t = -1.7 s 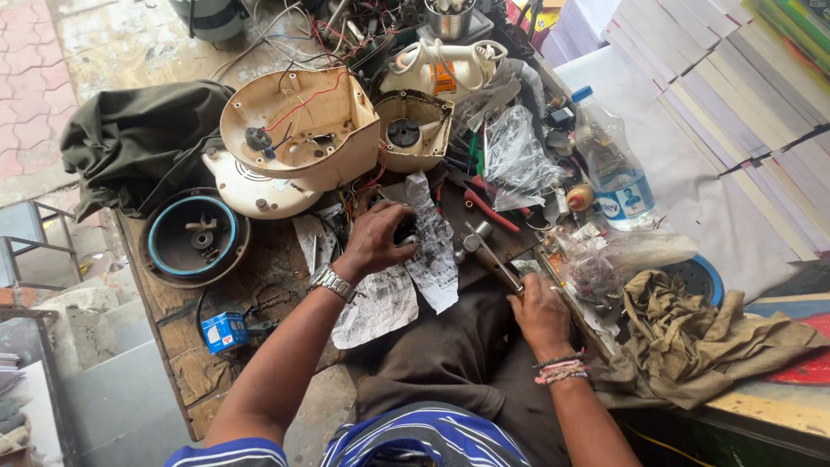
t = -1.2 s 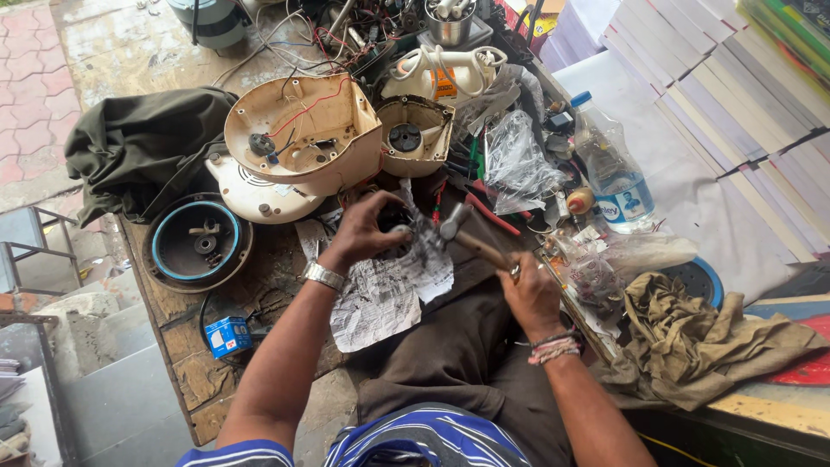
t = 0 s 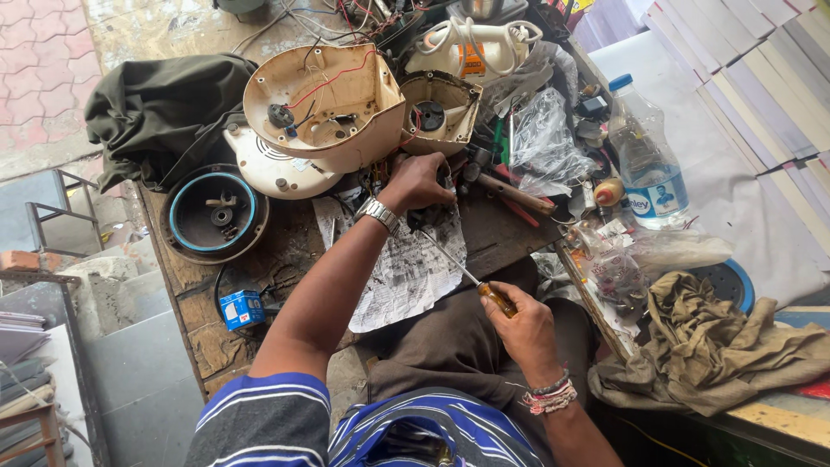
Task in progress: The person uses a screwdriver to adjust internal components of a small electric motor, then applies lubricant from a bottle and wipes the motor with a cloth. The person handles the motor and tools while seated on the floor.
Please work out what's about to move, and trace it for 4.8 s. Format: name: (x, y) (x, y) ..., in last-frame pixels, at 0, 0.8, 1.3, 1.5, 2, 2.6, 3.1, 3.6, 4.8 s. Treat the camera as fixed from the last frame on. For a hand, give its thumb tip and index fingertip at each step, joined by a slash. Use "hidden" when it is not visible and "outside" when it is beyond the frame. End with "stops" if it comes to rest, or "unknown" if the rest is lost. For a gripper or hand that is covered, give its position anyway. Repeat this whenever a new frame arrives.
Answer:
amber-handled screwdriver: (479, 284) (481, 275) (484, 269) (483, 269) (484, 268) (490, 257) (488, 258) (485, 260) (480, 262)
right hand: (484, 299)/(492, 283) (486, 293)/(494, 276) (491, 287)/(499, 269) (491, 287)/(499, 269) (491, 287)/(499, 268) (503, 277)/(503, 250) (498, 276)/(501, 252) (496, 277)/(500, 252) (486, 279)/(503, 262)

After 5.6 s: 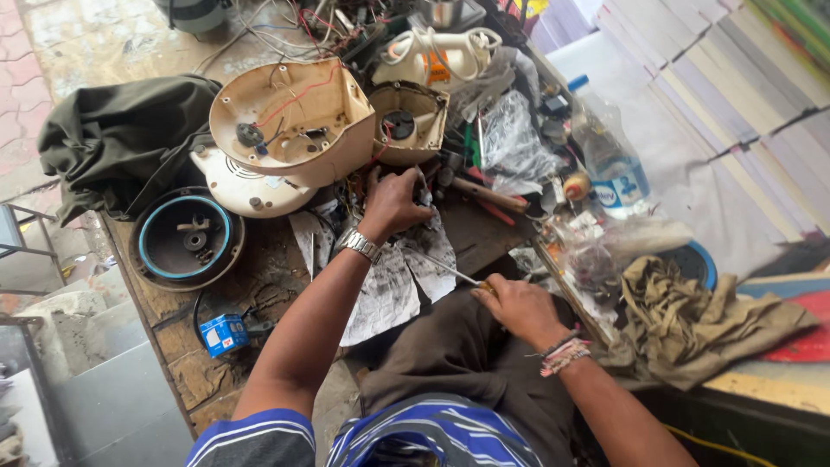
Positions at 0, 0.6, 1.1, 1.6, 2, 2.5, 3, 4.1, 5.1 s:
amber-handled screwdriver: (472, 282) (452, 225) hidden hidden hidden (467, 251) stops
small electric motor: (399, 214) (393, 243) (401, 240) (406, 229) (410, 226) stops
small metal bushing: hidden hidden hidden (456, 216) (477, 229) (522, 249) hidden hidden hidden
clear plastic bag of small parts: (591, 263) (591, 263) (591, 263) (591, 263) (591, 263) (591, 263) (604, 260) (619, 277) (620, 259)
left hand: (431, 213)/(419, 186) (410, 258)/(393, 232) (417, 252)/(402, 229) (423, 244)/(411, 215) (433, 240)/(420, 205) (436, 239)/(421, 205) stops
right hand: (476, 292)/(493, 291) (477, 232)/(481, 220) (476, 209)/(474, 208) (472, 231)/(472, 211) (478, 232)/(476, 219) (518, 258)/(524, 241) (604, 260)/(601, 263) (638, 269)/(644, 262) (640, 250)/(646, 241)

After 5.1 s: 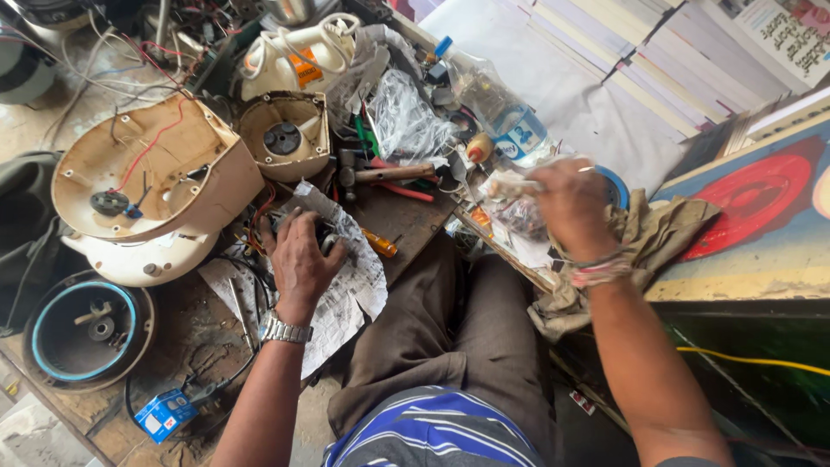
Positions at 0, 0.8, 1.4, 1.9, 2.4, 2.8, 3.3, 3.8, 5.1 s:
small electric motor: (311, 233) (316, 222) (304, 246) (310, 242) (316, 238) (320, 235) (308, 246) (290, 267) (283, 268)
clear plastic bag of small parts: (519, 204) (540, 225) outside hidden hidden hidden hidden hidden hidden
right hand: (530, 191)/(533, 181) (553, 218)/(562, 210) outside outside outside (684, 376)/(700, 369) (613, 309)/(625, 299) (323, 293)/(336, 255) (282, 291)/(306, 237)

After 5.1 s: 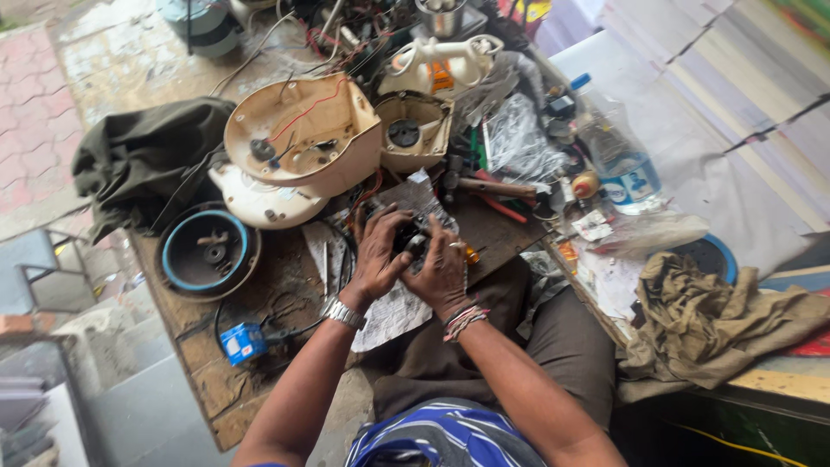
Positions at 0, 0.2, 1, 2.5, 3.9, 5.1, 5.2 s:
wooden-handled hammer: (489, 185) (489, 185) (489, 185) (484, 239) (472, 223) stops
small electric motor: (406, 239) (406, 236) (392, 249) (393, 235) stops
left hand: (411, 254)/(410, 218) (409, 260)/(406, 223) (382, 232)/(380, 241) (386, 231)/(385, 213) (377, 245)/(391, 235) (380, 247)/(390, 229) (378, 246)/(388, 229)
right hand: (395, 261)/(431, 217) (393, 262)/(425, 220) (393, 280)/(413, 234) (476, 259)/(485, 235) (410, 281)/(440, 234) (409, 269)/(439, 223) (410, 271)/(455, 212)

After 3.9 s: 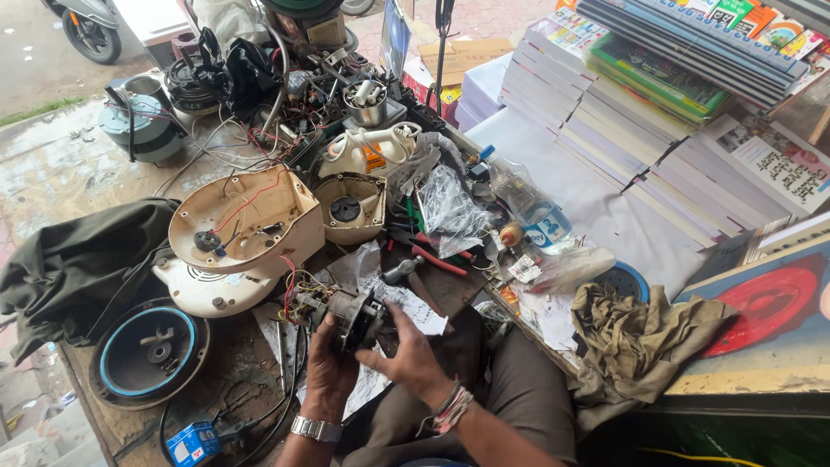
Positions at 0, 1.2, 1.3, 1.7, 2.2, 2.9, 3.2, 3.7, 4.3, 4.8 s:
wooden-handled hammer: (420, 284) (420, 284) (420, 284) (420, 284) (420, 284) (420, 284) (418, 283) (417, 279) (401, 303) (401, 310)
small electric motor: (342, 315) (342, 313) (340, 311) (322, 326) (344, 327) (339, 320) (340, 323) (339, 310) (340, 313) (348, 307)
left hand: (330, 319)/(343, 308) (332, 320)/(341, 302) (330, 319)/(338, 302) (311, 331)/(321, 322) (332, 335)/(339, 318) (331, 329)/(350, 320) (324, 331)/(330, 335) (326, 315)/(344, 307) (330, 310)/(342, 307) (335, 309)/(350, 295)
right hand: (365, 349)/(390, 300) (362, 337)/(387, 290) (362, 338)/(398, 276) (545, 255)/(657, 229) (373, 344)/(372, 313) (354, 368)/(348, 328) (414, 309)/(426, 277) (416, 283)/(431, 279) (409, 322)/(413, 295) (409, 331)/(412, 300)

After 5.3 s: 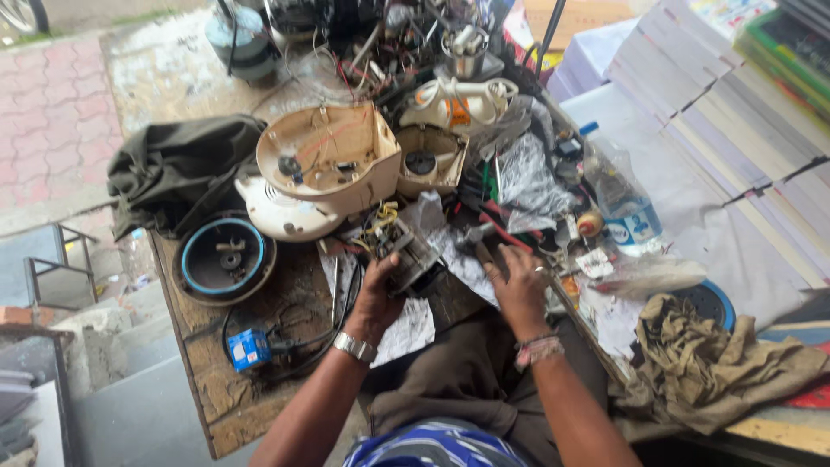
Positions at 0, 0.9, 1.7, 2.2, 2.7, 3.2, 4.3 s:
small electric motor: (398, 252) (410, 261) (411, 262) (412, 263) (405, 268) (383, 271) (384, 291)
left hand: (391, 259)/(407, 249) (396, 271)/(415, 254) (397, 273)/(418, 257) (398, 273)/(418, 259) (390, 279)/(409, 263) (376, 275)/(390, 272) (377, 286)/(381, 274)
right hand: (484, 273)/(496, 252) (433, 290)/(452, 260) (440, 298)/(454, 261) (449, 285)/(447, 265) (430, 303)/(445, 273) (444, 252)/(434, 237) (467, 287)/(470, 267)

